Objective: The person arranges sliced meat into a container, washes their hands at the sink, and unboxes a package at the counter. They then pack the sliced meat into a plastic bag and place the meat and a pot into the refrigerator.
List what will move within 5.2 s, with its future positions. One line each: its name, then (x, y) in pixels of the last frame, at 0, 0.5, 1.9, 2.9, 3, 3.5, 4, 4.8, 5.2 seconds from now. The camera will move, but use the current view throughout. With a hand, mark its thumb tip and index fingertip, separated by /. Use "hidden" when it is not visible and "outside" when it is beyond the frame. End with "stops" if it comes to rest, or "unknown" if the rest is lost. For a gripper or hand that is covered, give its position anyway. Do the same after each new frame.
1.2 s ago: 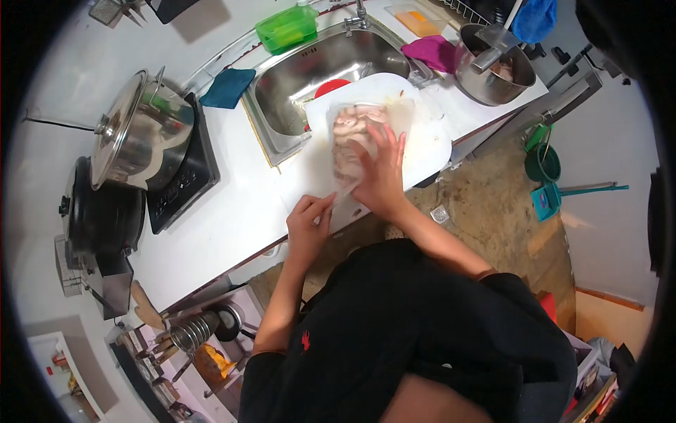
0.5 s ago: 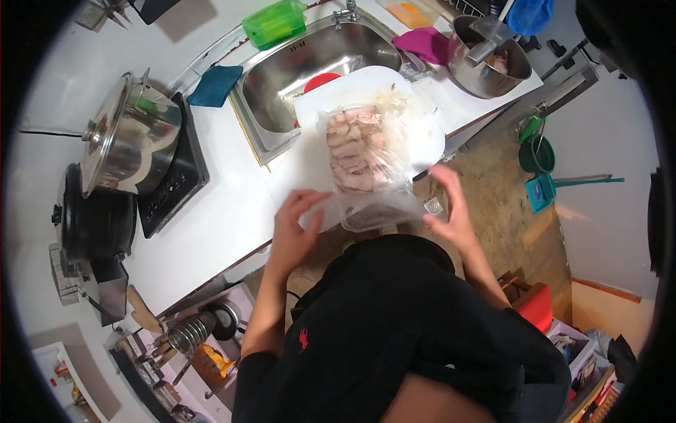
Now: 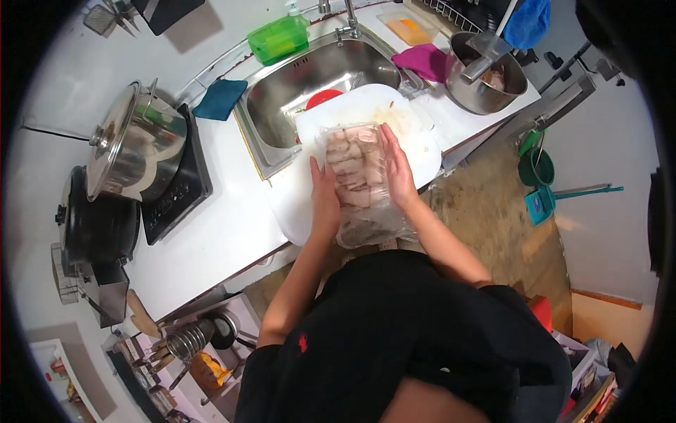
plastic-bagged container of sliced meat: (357, 169) (347, 162) (345, 180) (545, 322) (560, 305) (598, 228) (595, 165) (594, 163) (597, 158)
gray lower refrigerator door: (542, 123) (542, 123) (542, 123) (542, 123) (542, 123) (542, 123) (542, 123) (564, 92) (588, 126)
left hand: (332, 166)/(323, 159) (310, 160)/(332, 154) (316, 176)/(337, 162) (563, 317)/(561, 309) (579, 303)/(579, 292) (607, 225)/(604, 211) (598, 156)/(593, 155) (599, 163)/(591, 156) (600, 154)/(595, 152)
right hand: (396, 143)/(383, 126) (400, 127)/(380, 106) (351, 248)/(336, 233) (545, 327)/(535, 318) (561, 318)/(543, 314) (601, 244)/(595, 230) (608, 172)/(593, 166) (585, 98)/(580, 93) (616, 160)/(614, 150)

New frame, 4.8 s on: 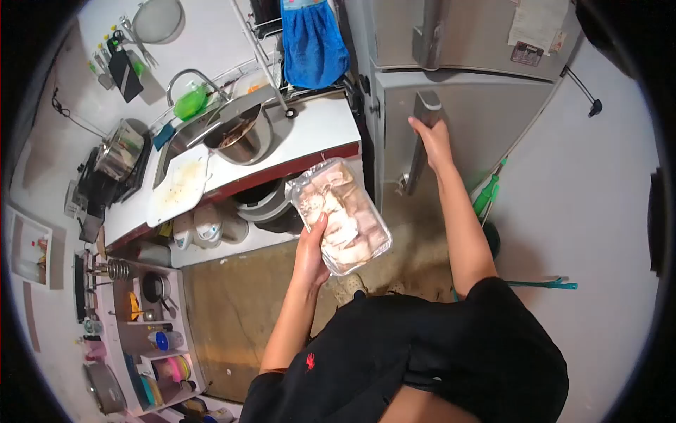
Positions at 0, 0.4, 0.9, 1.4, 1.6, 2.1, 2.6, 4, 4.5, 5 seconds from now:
plastic-bagged container of sliced meat: (341, 218) (381, 213) (435, 171) hidden hidden hidden (398, 67) hidden hidden hidden
gray lower refrigerator door: (465, 132) (506, 183) (525, 204) (517, 225) (518, 232) (527, 219) (517, 234) (514, 203) stops
steel cleaver: (235, 112) (235, 112) (235, 112) (235, 112) (235, 112) (235, 112) (235, 112) (235, 112) (229, 109) (165, 137)
left hand: (323, 215)/(332, 206) (366, 204)/(377, 203) (425, 158)/(434, 164) (411, 68)/(411, 68) (411, 67)/(411, 68) (405, 66)/(406, 67) (400, 64)/(401, 66) (395, 216)/(402, 210) (209, 130)/(209, 112) (169, 165)/(164, 151)
right hand: (409, 121)/(415, 118) (517, 232)/(525, 214) (559, 261)/(564, 255) (542, 290)/(545, 290) (555, 294)/(557, 296) (590, 222)/(600, 227) (581, 237)/(589, 243) (596, 230)/(602, 226) (331, 141)/(334, 132) (245, 142)/(258, 133)

